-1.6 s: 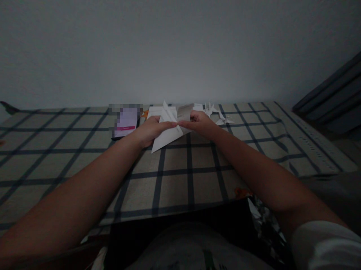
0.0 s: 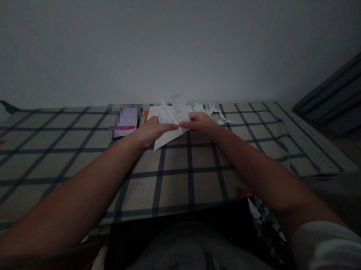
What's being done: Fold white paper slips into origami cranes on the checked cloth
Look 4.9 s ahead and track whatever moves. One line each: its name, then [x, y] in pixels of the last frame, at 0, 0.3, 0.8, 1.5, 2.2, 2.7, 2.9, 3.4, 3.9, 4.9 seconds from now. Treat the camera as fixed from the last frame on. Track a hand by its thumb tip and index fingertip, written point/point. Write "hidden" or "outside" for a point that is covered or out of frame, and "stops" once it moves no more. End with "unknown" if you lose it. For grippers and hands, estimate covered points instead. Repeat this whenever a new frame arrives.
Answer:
white paper sheet folded into a triangle: [168, 127] [167, 126] [166, 126] [165, 124] [170, 110] [176, 110] [172, 115] [169, 125] [170, 121] [164, 123]
narrow white paper strip: [180, 110] [181, 106] [179, 107] [182, 106] [187, 98] [186, 109] [184, 110] [176, 108] [185, 108] [179, 113]
left hand: [179, 128]/[179, 119] [178, 127]/[178, 118] [179, 127]/[178, 119] [176, 125]/[177, 117] [176, 118]/[164, 96] unknown
right hand: [179, 126]/[177, 125] [178, 124]/[177, 122] [178, 126]/[178, 126] [177, 125]/[177, 126] [179, 116]/[178, 114] [177, 118]/[178, 118] [177, 119]/[177, 118] [178, 118]/[179, 121] [177, 117]/[179, 116] [176, 123]/[179, 124]

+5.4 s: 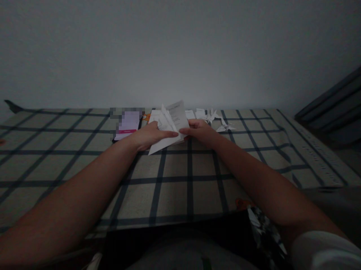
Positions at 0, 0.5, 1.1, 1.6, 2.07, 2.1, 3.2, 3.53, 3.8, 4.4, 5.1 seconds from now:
white paper sheet folded into a triangle: [166, 131] [166, 130] [166, 129] [166, 130] [166, 130] [166, 130] [167, 129] [166, 129] [166, 127] [161, 121] [168, 119]
narrow white paper strip: [178, 116] [179, 116] [184, 122] [180, 114] [181, 114] [181, 114] [182, 113] [182, 115] [186, 117] [181, 110] [192, 117]
left hand: [178, 135]/[178, 127] [177, 135]/[175, 126] [177, 132]/[176, 123] [178, 135]/[179, 125] [178, 134]/[177, 124] [177, 134]/[177, 123] [179, 135]/[176, 123] [178, 135]/[178, 124] [176, 133]/[176, 121] [166, 121]/[166, 116] [166, 115]/[164, 112]
right hand: [179, 133]/[176, 130] [179, 135]/[181, 136] [178, 135]/[184, 135] [179, 135]/[181, 134] [179, 135]/[180, 135] [179, 134]/[180, 135] [179, 134]/[182, 135] [179, 135]/[180, 135] [179, 134]/[183, 135] [183, 129]/[185, 129] [195, 125]/[194, 109]

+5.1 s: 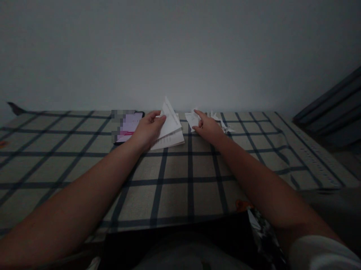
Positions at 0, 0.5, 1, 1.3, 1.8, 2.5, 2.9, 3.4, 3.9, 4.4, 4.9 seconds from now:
white paper sheet folded into a triangle: [169, 121] [172, 124] [178, 120] [181, 123] [175, 119] [175, 120] [174, 121] [174, 121] [178, 124] [179, 127] [180, 130]
narrow white paper strip: [192, 120] [197, 114] stops
left hand: [167, 117]/[165, 115] [173, 121]/[169, 114] [177, 126]/[174, 115] [182, 133]/[179, 115] [178, 127]/[179, 122] [168, 121]/[171, 116] [171, 127]/[171, 115] [171, 127]/[178, 119] [181, 131]/[178, 133] [179, 129]/[176, 130] [180, 131]/[178, 130]
right hand: [195, 128]/[195, 111] [187, 123]/[189, 128] [182, 125]/[187, 131] [180, 126]/[187, 131] [181, 126]/[189, 133] [190, 121]/[193, 122] [189, 132]/[179, 128] [179, 138]/[177, 131] [183, 124]/[194, 130] [183, 124]/[187, 127] [184, 122]/[194, 133]

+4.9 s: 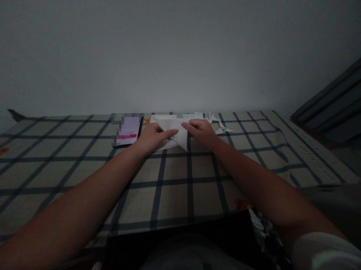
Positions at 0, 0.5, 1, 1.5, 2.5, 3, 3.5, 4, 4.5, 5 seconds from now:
left hand: [178, 132]/[176, 132] [179, 132]/[177, 130] [178, 128]/[174, 133] [178, 130]/[178, 124] [172, 121]/[167, 127] [167, 117]/[163, 122] [160, 113]/[160, 115] [177, 127]/[171, 133] [175, 132]/[170, 136] [175, 132]/[174, 132]
right hand: [181, 124]/[192, 134] [182, 123]/[189, 135] [184, 119]/[186, 128] [181, 125]/[184, 133] [183, 123]/[186, 130] [183, 123]/[187, 131] [184, 123]/[188, 131] [184, 122]/[189, 129] [183, 124]/[184, 129] [182, 128]/[183, 131]

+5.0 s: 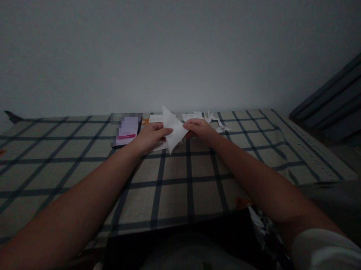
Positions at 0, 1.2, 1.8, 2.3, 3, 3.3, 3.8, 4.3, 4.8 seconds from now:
white paper sheet folded into a triangle: [174, 128] [181, 119] [184, 117] [189, 111] [176, 128] [176, 129] [177, 144] stops
left hand: [174, 131]/[173, 132] [177, 130]/[177, 137] [177, 131]/[176, 136] [174, 132]/[179, 129] [175, 126]/[175, 128] [174, 126]/[173, 128] [178, 136]/[172, 141] stops
right hand: [181, 127]/[182, 131] [185, 121]/[187, 126] [187, 118]/[188, 122] [193, 113]/[195, 118] [181, 128]/[184, 132] [181, 130]/[184, 133] [180, 130]/[184, 134] [184, 126]/[187, 127] [180, 133]/[179, 130]

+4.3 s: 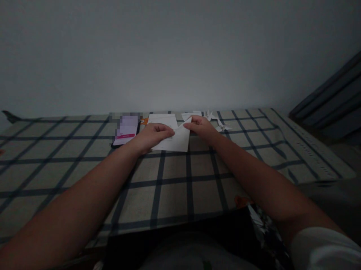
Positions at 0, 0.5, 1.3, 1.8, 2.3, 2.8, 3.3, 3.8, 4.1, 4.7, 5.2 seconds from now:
white paper sheet folded into a triangle: [177, 140] [178, 142] [178, 147] [171, 142] [172, 144] [175, 146] [178, 141] [181, 135] [178, 128] [172, 128] [174, 121]
left hand: [176, 133]/[173, 136] [176, 137]/[173, 139] [175, 140]/[176, 139] [167, 137]/[167, 137] [169, 137]/[169, 137] [172, 139]/[172, 139] [167, 136]/[165, 136] [160, 130]/[157, 130] [167, 125]/[166, 128] [169, 125]/[166, 132] [175, 126]/[176, 125]
right hand: [184, 126]/[187, 127] [180, 132]/[179, 129] [181, 137]/[180, 137] [189, 135]/[188, 135] [184, 133]/[183, 131] [179, 136]/[178, 137] [183, 133]/[183, 133] [190, 128]/[189, 130] [187, 123]/[185, 125] [177, 141]/[173, 126] [179, 132]/[178, 116]

